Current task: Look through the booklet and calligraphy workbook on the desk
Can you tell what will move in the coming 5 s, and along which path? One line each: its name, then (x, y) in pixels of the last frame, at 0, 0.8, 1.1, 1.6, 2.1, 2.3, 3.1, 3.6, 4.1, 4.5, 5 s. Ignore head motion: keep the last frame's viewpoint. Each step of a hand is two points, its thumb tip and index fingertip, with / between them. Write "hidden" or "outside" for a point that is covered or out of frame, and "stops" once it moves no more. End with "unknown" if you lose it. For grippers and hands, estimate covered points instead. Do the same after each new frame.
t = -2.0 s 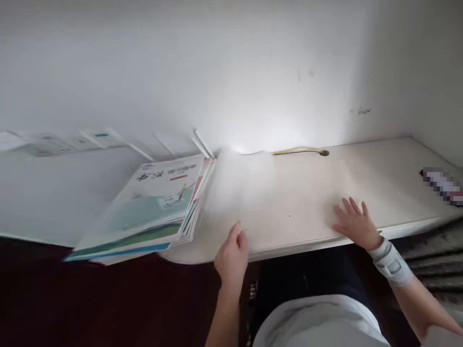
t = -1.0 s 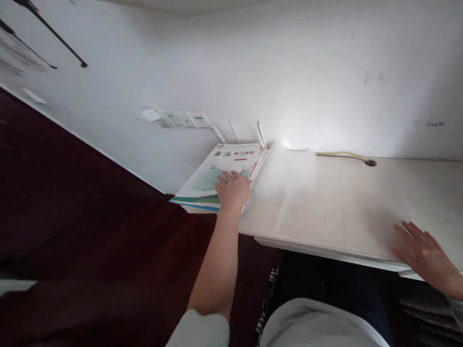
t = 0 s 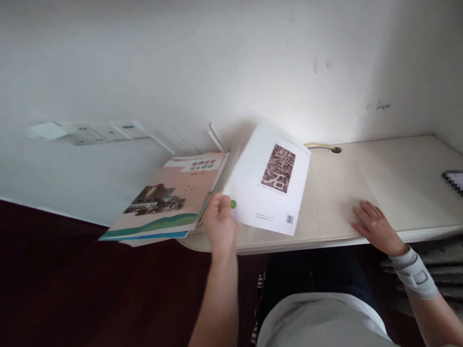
white and green calligraphy workbook: (269, 179) (288, 201) (285, 201) (284, 202) (284, 202) (283, 202) (297, 195) (296, 194) (299, 192) (300, 193) (305, 192)
left hand: (223, 197)/(228, 198) (260, 227)/(254, 216) (260, 232)/(255, 219) (257, 233)/(250, 219) (256, 232)/(248, 221) (266, 225)/(256, 212) (336, 224)/(342, 215) (333, 227)/(341, 218) (332, 225)/(343, 220) (332, 225)/(344, 220) (343, 222)/(352, 213)
right hand: (355, 223)/(354, 209) (308, 241)/(309, 215) (309, 239)/(306, 214) (309, 238)/(305, 213) (309, 237)/(306, 213) (309, 237)/(306, 213) (352, 218)/(355, 204) (349, 218)/(355, 203) (359, 209)/(354, 209) (365, 206)/(363, 211) (355, 216)/(357, 203)

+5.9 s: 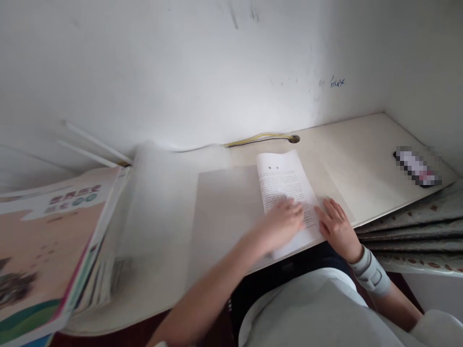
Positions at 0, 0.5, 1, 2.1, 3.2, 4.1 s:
white and green calligraphy workbook: (260, 210) (264, 211) (263, 211) (265, 211) (268, 209) (273, 208)
left hand: (306, 221)/(307, 213) (290, 161)/(288, 159) (290, 166)/(293, 162) (289, 158)/(294, 156) (285, 242)/(300, 228) (281, 241)/(297, 220)
right hand: (323, 221)/(315, 208) (320, 222)/(313, 208) (318, 219)/(314, 205) (298, 176)/(295, 167) (333, 205)/(333, 191) (331, 201)/(332, 188)

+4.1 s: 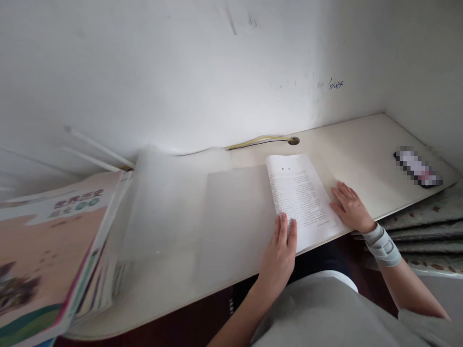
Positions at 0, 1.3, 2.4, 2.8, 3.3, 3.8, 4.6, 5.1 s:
white and green calligraphy workbook: (273, 210) (279, 206) (286, 205) (286, 204) (288, 205) (291, 204) (296, 204) (297, 203)
left hand: (282, 243)/(297, 222) (304, 237)/(312, 222) (299, 235)/(310, 216) (302, 234)/(312, 214) (305, 233)/(311, 217) (310, 234)/(320, 218) unknown
right hand: (332, 203)/(333, 189) (332, 204)/(332, 189) (332, 203)/(333, 189) (332, 203)/(333, 189) (339, 197)/(339, 183) (345, 184)/(344, 175) (337, 190)/(338, 169) (307, 227)/(302, 208)

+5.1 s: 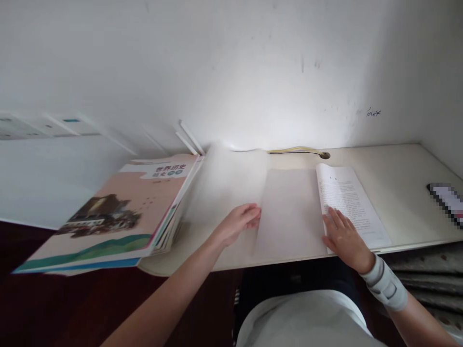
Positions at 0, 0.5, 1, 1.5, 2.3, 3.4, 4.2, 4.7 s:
white and green calligraphy workbook: (320, 210) (308, 208) (318, 204) (333, 211) (333, 210) (338, 206) (338, 202) (339, 200)
left hand: (262, 210)/(261, 210) (274, 194)/(270, 200) (319, 183)/(309, 191) (324, 208)/(326, 203) (301, 229)/(299, 214) (312, 242)/(311, 225) (325, 220)/(335, 225) (319, 231)/(318, 238)
right hand: (326, 235)/(324, 217) (322, 234)/(318, 218) (313, 220)/(309, 206) (358, 201)/(357, 189) (300, 205)/(299, 189) (364, 210)/(363, 201) (336, 228)/(334, 201) (334, 234)/(334, 204)

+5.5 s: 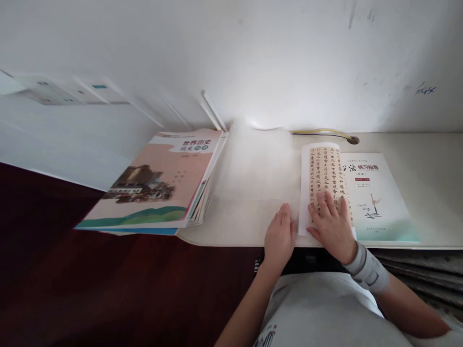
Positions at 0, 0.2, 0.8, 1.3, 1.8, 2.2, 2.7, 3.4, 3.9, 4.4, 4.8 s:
white and green calligraphy workbook: (354, 195) (356, 196) (356, 196) (354, 196) (353, 195) (353, 195) (350, 197) (346, 199) stops
left hand: (295, 223)/(290, 203) (302, 228)/(292, 205) (289, 223)/(287, 207) (298, 228)/(299, 213) (293, 227)/(299, 212) (296, 226)/(301, 220) (296, 228)/(301, 226) (295, 229)/(301, 227) (331, 242)/(339, 225) (328, 244)/(334, 229) (326, 246)/(333, 232)
right hand: (309, 227)/(309, 207) (310, 226)/(311, 205) (309, 228)/(312, 206) (310, 218)/(306, 204) (311, 201)/(310, 182) (304, 206)/(302, 187) (320, 155)/(323, 146) (317, 156)/(314, 154) (326, 147)/(327, 151) (324, 156)/(323, 154) (324, 157)/(322, 154)

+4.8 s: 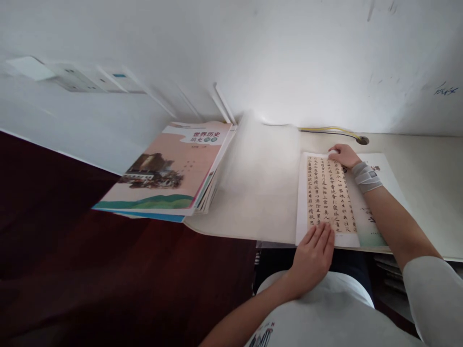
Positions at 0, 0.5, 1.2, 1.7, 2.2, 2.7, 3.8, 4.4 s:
left hand: (327, 246)/(335, 233) (329, 247)/(337, 237) (319, 229)/(322, 217) (304, 170)/(302, 163) (339, 249)/(344, 243) (327, 251)/(330, 249) (275, 164)/(275, 166) (279, 164)/(271, 150)
right hand: (331, 156)/(329, 153) (332, 157)/(336, 158) (326, 162)/(328, 161) (321, 157)/(322, 156) (327, 148)/(327, 152) (322, 154)/(320, 154) (319, 154)/(316, 149) (329, 155)/(330, 145)

